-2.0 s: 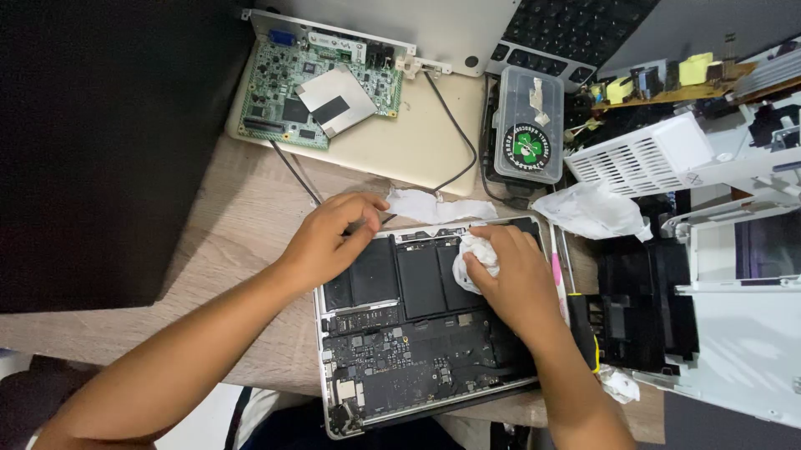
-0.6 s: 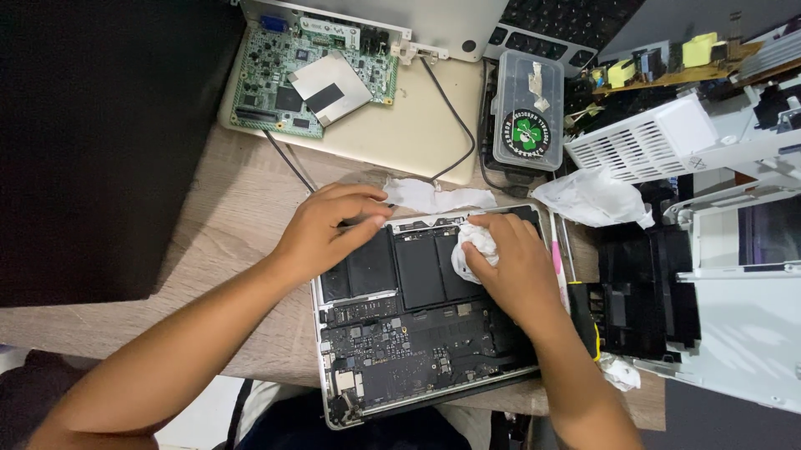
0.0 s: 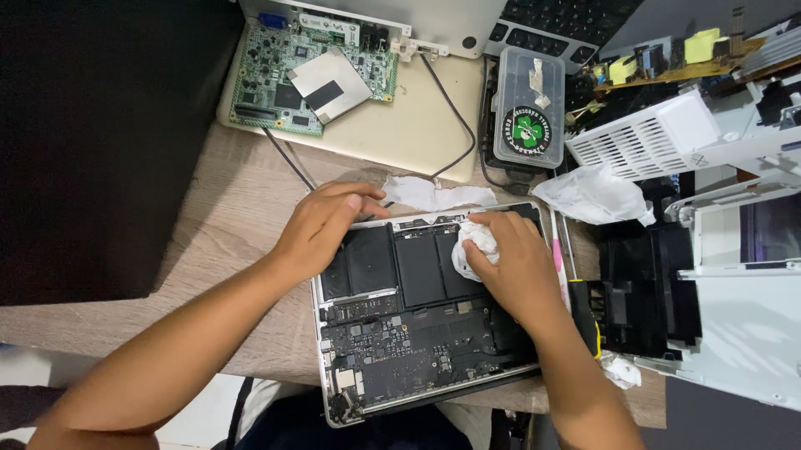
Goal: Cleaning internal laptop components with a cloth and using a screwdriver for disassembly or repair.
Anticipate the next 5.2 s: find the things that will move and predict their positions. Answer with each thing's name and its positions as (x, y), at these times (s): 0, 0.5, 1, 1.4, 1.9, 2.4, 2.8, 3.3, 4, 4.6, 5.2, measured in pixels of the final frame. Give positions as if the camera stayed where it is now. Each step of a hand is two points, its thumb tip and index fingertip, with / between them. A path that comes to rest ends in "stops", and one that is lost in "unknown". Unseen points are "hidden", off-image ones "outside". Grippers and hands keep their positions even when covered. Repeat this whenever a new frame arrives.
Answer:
crumpled white tissue wad: (474, 247) (473, 248) (482, 248) (426, 280) (430, 282) (427, 303) (433, 300) (412, 298) (422, 280) (386, 295) (397, 286)
left hand: (355, 197)/(386, 212) (371, 209)/(384, 196) (373, 209)/(384, 197) (383, 225)/(389, 218) (381, 224)/(388, 220) stops
right hand: (466, 242)/(474, 220) (466, 244)/(473, 219) (480, 245)/(483, 222) (421, 279)/(415, 261) (418, 293)/(415, 261) (420, 319)/(410, 299) (426, 316)/(415, 298) (405, 318)/(396, 293) (407, 297)/(428, 277) (386, 326)/(388, 317) (406, 309)/(398, 300)

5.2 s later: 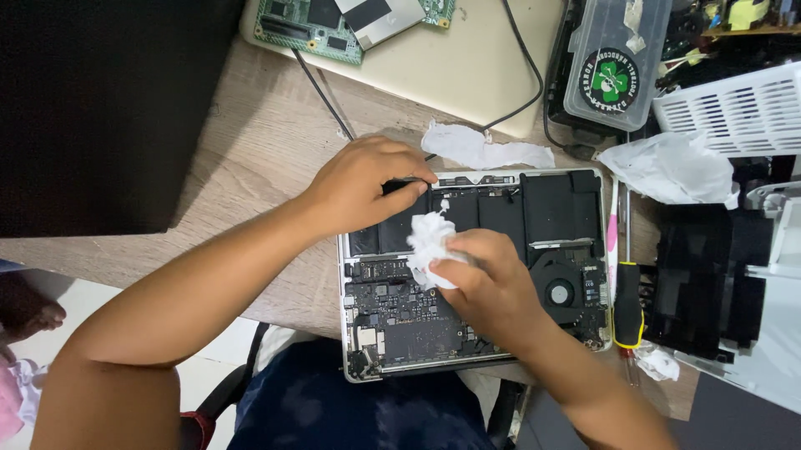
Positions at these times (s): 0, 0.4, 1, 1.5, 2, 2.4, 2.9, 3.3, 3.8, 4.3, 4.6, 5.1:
crumpled white tissue wad: (432, 249) (405, 265) (469, 217) (504, 205) (446, 238) (445, 240) (568, 201) (498, 219) (526, 224) (526, 223) (525, 224) (518, 237)
left hand: (426, 184)/(433, 181) (425, 185)/(434, 181) (426, 185)/(433, 182) (426, 183)/(434, 178) (403, 223)/(441, 175) (403, 225)/(441, 175) (415, 206)/(437, 176) (419, 206)/(436, 179) (399, 220)/(437, 178) (398, 225)/(438, 177) (398, 223)/(436, 177) (424, 227)/(437, 181)
right hand: (439, 274)/(433, 265) (411, 288)/(407, 266) (463, 232)/(465, 205) (502, 213)/(502, 206) (442, 260)/(447, 244) (439, 261)/(440, 244) (566, 207)/(570, 212) (492, 236)/(501, 231) (524, 227)/(535, 222) (527, 226)/(535, 221) (525, 226)/(535, 221) (517, 239)/(521, 225)

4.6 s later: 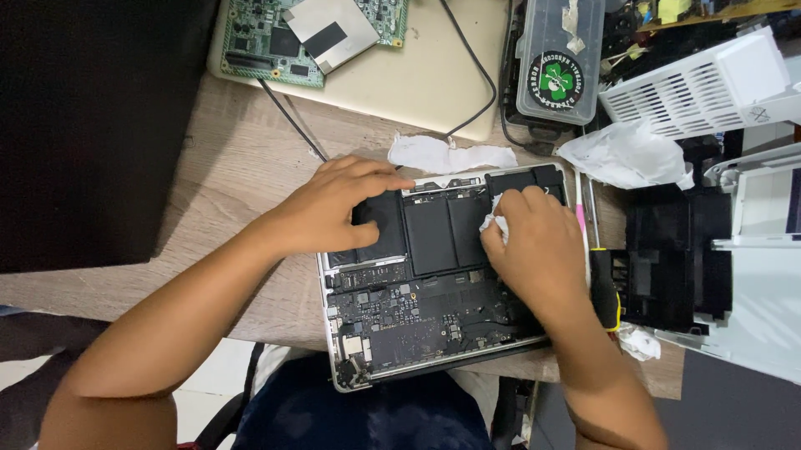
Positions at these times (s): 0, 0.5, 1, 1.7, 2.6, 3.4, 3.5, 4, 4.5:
crumpled white tissue wad: (496, 221) (491, 235) (454, 269) (610, 260) (595, 262) (587, 268) (587, 268) (588, 263) (593, 263)
opened laptop with exposed internals: (452, 275) (449, 272) (450, 271) (447, 271) (449, 277) (449, 277) (449, 277) (448, 273) (438, 260)
left hand: (373, 232)/(405, 185) (398, 234)/(407, 189) (405, 236)/(411, 187) (401, 234)/(413, 187) (418, 280)/(429, 272) (334, 187)/(321, 175) (383, 266)/(393, 229) (392, 391)/(437, 309) (352, 353)/(400, 283)
right hand: (496, 223)/(504, 218) (489, 236)/(492, 223) (444, 296)/(449, 287) (612, 263)/(626, 254) (596, 261)/(608, 255) (586, 265)/(600, 259) (586, 266)/(600, 259) (588, 263)/(600, 256) (594, 263)/(604, 258)

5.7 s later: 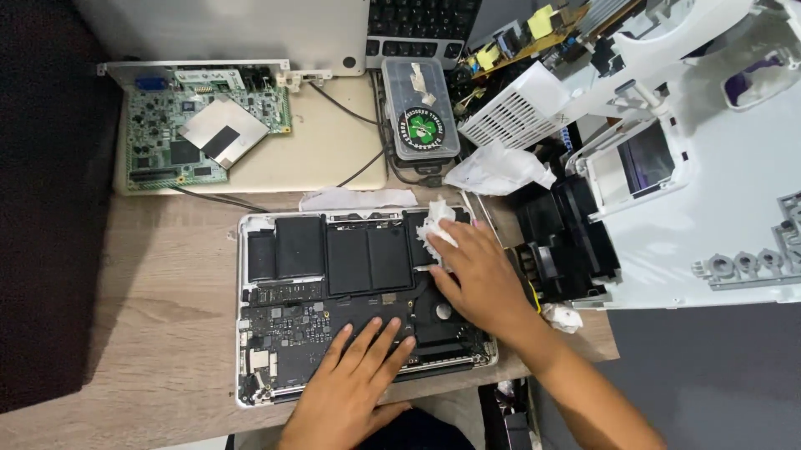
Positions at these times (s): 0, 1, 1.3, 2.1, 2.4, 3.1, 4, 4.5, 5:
crumpled white tissue wad: (437, 229) (441, 229) (446, 230) (440, 223) (438, 221) (514, 246) (498, 259) stops
left hand: (412, 407)/(413, 340) (409, 406)/(412, 339) (408, 402)/(413, 338) (411, 405)/(413, 339) (410, 405)/(412, 340) (412, 402)/(414, 337) (415, 391)/(404, 328) (423, 398)/(418, 330) (443, 388)/(443, 334)
right hand: (432, 269)/(429, 235) (446, 224)/(455, 242) (457, 249)/(437, 229) (437, 233)/(418, 209) (443, 232)/(433, 215) (515, 259)/(524, 231) (459, 349)/(458, 333) (464, 347)/(468, 345) (463, 354)/(468, 346)

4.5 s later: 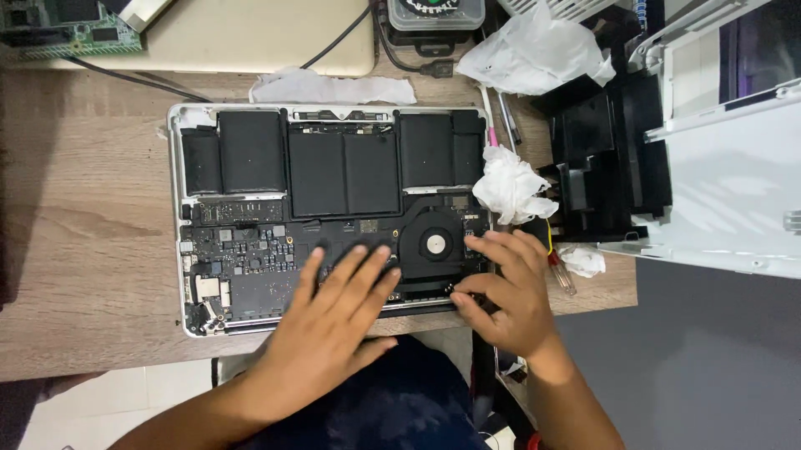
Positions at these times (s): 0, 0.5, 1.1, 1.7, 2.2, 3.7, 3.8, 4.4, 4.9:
left hand: (399, 345)/(398, 271) (424, 334)/(429, 276) (423, 333)/(428, 277) (425, 334)/(438, 288) (422, 335)/(428, 292) (423, 337)/(433, 295) (422, 336)/(431, 297) (415, 344)/(433, 300) (415, 343)/(439, 301)
right hand: (454, 293)/(460, 289) (452, 301)/(458, 291) (448, 292)/(453, 286) (443, 300)/(455, 297) (452, 300)/(448, 298) (444, 304)/(453, 302) (445, 305)/(453, 301) (443, 312)/(452, 310) (441, 306)/(452, 299)

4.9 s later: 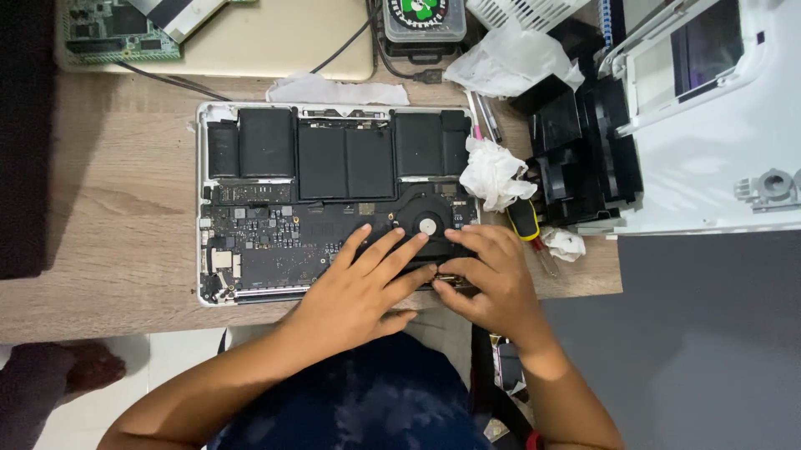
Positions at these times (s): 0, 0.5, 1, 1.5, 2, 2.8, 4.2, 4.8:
left hand: (409, 315)/(430, 272) (412, 316)/(426, 271) (384, 318)/(393, 273) (341, 300)/(329, 235) (340, 300)/(326, 235) (342, 297)/(328, 234) (379, 291)/(374, 244) (380, 292)/(378, 242)
right hand: (432, 278)/(442, 271) (449, 247)/(452, 234) (454, 248)/(454, 231) (403, 227)/(409, 225) (390, 249)/(384, 237) (394, 257)/(391, 244) (404, 253)/(399, 249) (403, 252)/(399, 246)

